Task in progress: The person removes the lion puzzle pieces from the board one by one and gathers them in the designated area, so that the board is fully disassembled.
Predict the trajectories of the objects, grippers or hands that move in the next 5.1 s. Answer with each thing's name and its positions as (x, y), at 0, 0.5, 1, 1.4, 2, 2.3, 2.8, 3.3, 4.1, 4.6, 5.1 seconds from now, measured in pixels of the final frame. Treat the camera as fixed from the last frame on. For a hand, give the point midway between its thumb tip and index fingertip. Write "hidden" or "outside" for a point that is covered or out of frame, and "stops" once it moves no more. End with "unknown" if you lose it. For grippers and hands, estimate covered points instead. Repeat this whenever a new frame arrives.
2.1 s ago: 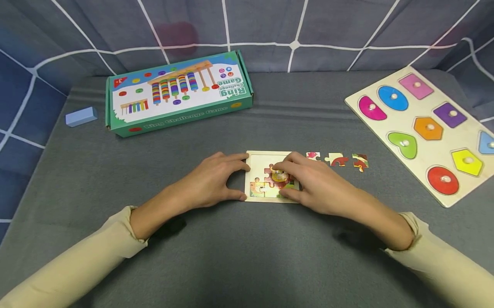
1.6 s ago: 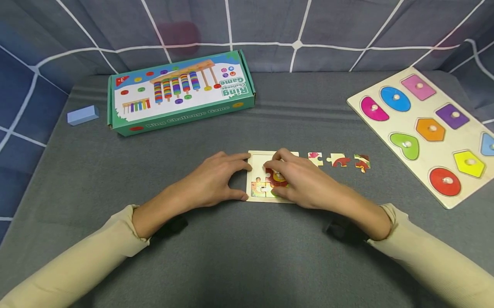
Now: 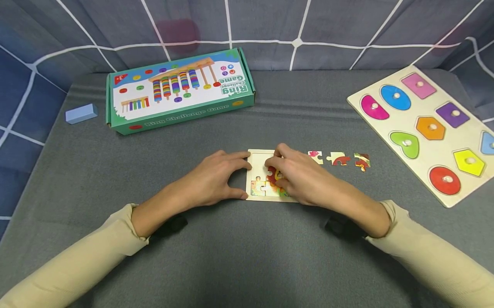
lion face puzzle piece: (274, 176) (274, 179) (280, 180) (286, 183) (317, 182) (333, 185) (342, 183) (345, 184) (345, 182) (344, 181) hidden
right hand: (270, 176) (273, 176) (276, 178) (285, 184) (314, 187) (330, 191) (334, 192) (337, 189) (338, 186) (336, 185) (304, 178)

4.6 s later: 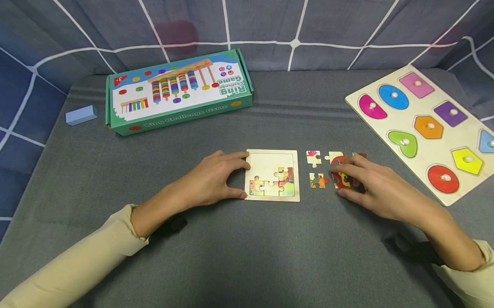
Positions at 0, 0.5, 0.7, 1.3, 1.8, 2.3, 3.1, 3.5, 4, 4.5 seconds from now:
yellow and red-brown edge puzzle piece: (285, 175) (285, 175) (285, 175) (285, 175) (284, 174) (286, 171) (295, 173) (307, 175) (330, 176) (355, 179)
right hand: (335, 185) (302, 178) (289, 179) (281, 181) (281, 179) (281, 170) (290, 178) (301, 177) (323, 180) (349, 184)

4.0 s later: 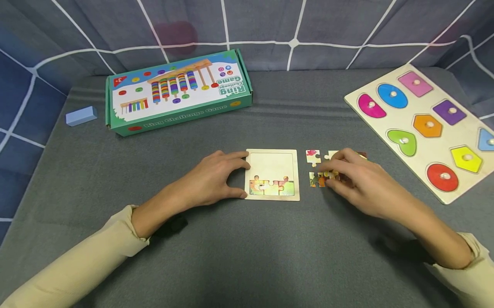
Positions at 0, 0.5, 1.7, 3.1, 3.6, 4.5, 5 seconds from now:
yellow and red-brown edge puzzle piece: (330, 175) (354, 178) (362, 181) stops
right hand: (323, 179) (348, 183) (359, 183) (273, 185) (256, 190) (254, 192) (256, 182)

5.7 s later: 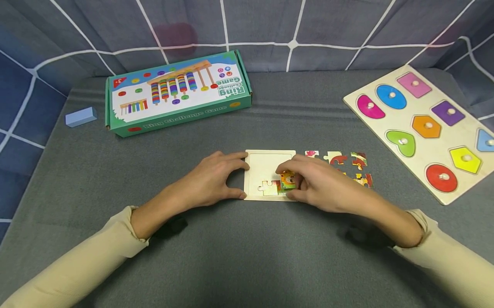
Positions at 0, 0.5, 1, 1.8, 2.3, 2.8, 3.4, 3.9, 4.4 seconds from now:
orange and green corner puzzle piece: (288, 181) (308, 184) (321, 198) (318, 201) (319, 201) (318, 200) hidden hidden hidden
right hand: (281, 187) (298, 188) (311, 203) (309, 207) (312, 207) (309, 205) (274, 196) (267, 196) (266, 195)

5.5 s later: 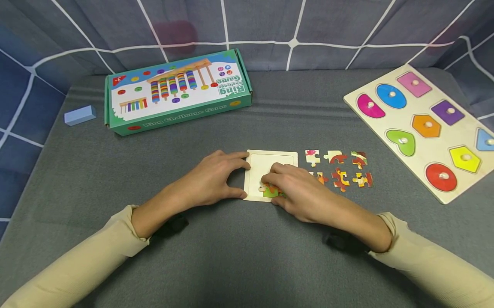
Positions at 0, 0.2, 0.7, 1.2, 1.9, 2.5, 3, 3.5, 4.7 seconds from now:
light green and orange edge puzzle piece: (270, 191) (271, 191) (278, 187) (295, 186) (327, 194) (344, 202) (345, 203) (342, 205) (341, 205)
right hand: (265, 195) (265, 194) (272, 191) (290, 191) (322, 198) (338, 206) (339, 209) (337, 211) (334, 209)

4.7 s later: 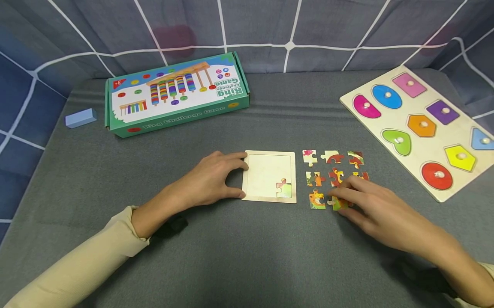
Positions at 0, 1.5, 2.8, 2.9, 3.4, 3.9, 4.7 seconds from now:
green corner puzzle piece with red tab: (283, 190) (286, 190) (288, 192) (288, 192) (290, 190) (307, 188) (337, 193)
right hand: (331, 207) (279, 197) (282, 198) (282, 198) (283, 192) (298, 192) (328, 198)

